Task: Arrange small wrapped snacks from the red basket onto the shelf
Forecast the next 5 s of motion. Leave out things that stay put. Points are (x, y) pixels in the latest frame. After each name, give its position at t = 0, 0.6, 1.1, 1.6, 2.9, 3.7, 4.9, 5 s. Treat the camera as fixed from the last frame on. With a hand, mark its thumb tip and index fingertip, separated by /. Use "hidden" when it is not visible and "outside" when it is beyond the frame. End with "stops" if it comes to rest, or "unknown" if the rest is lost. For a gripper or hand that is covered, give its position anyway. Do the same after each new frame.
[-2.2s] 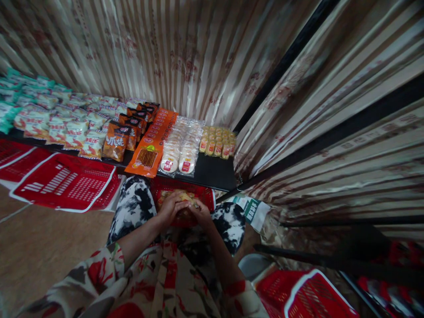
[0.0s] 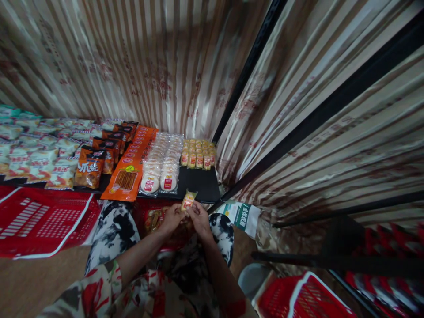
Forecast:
small yellow wrapped snack: (189, 201) (197, 187) (203, 180) (208, 176) (214, 170) (214, 162) stops
left hand: (189, 212)/(186, 209) (193, 198)/(194, 193) (201, 189)/(202, 186) (204, 183)/(208, 181) (207, 174)/(212, 166) (205, 173)/(210, 166) stops
right hand: (187, 207)/(188, 202) (198, 191)/(200, 185) (204, 186)/(206, 179) (207, 184)/(210, 176) (212, 176)/(211, 175) (213, 166)/(214, 164) stops

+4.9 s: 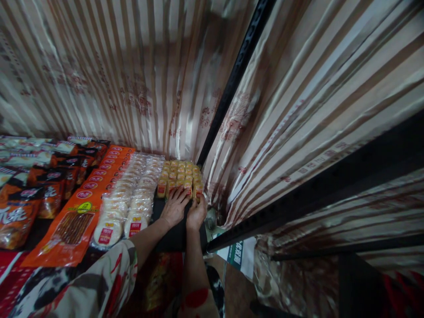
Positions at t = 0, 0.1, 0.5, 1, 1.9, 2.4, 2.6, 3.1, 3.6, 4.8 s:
left hand: (184, 207)/(192, 197) (184, 207)/(192, 197) (183, 206)/(192, 197) (188, 204)/(191, 196) (187, 204)/(190, 194) (187, 203)/(190, 194) (187, 204)/(191, 194) (188, 205)/(192, 195) (187, 224)/(190, 215) (151, 287)/(159, 264)
right hand: (197, 199)/(196, 194) (198, 199)/(196, 194) (197, 201)/(196, 194) (192, 204)/(196, 191) (191, 204)/(194, 191) (191, 204)/(195, 190) (192, 204)/(195, 191) (193, 206)/(196, 192) (192, 218)/(192, 205) (154, 276)/(152, 257)

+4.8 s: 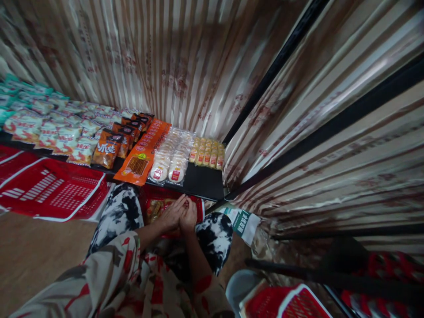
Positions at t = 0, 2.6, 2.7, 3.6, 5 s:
right hand: (186, 207)/(185, 198) (179, 220)/(176, 216) (180, 219)/(176, 216) unknown

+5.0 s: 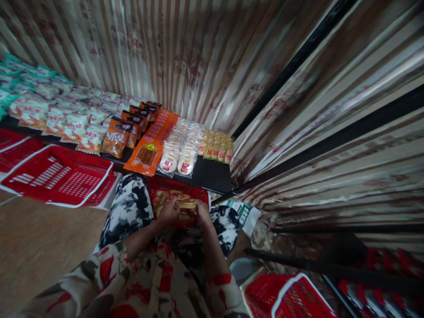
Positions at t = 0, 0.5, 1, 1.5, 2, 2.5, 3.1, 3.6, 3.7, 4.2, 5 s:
small yellow wrapped snack: (187, 206) (187, 204) (187, 203) (189, 205) (190, 203) (195, 198) (200, 193) (206, 185) (208, 183) (209, 172) (205, 160)
left hand: (179, 209)/(182, 201) (181, 207)/(183, 204) (180, 206)/(182, 204) (182, 206)/(183, 203) (185, 198)/(185, 195) (190, 197)/(191, 194) (195, 189)/(198, 187) (199, 185)/(203, 181) (200, 186)/(205, 181) (202, 184)/(207, 178) (207, 172)/(208, 167)

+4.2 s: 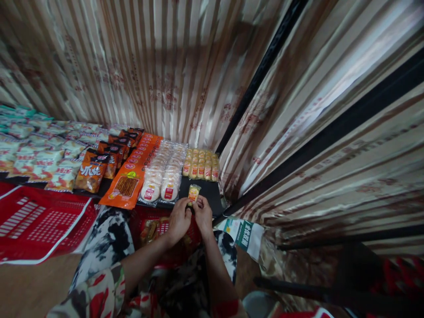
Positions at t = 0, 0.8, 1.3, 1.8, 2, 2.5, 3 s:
small yellow wrapped snack: (193, 194) (190, 181) (187, 175) stops
left hand: (187, 210)/(192, 202) (191, 195)/(193, 189) unknown
right hand: (194, 202)/(195, 196) (192, 188)/(191, 185) (190, 182)/(187, 179) (190, 183)/(187, 178) (191, 183)/(190, 175) stops

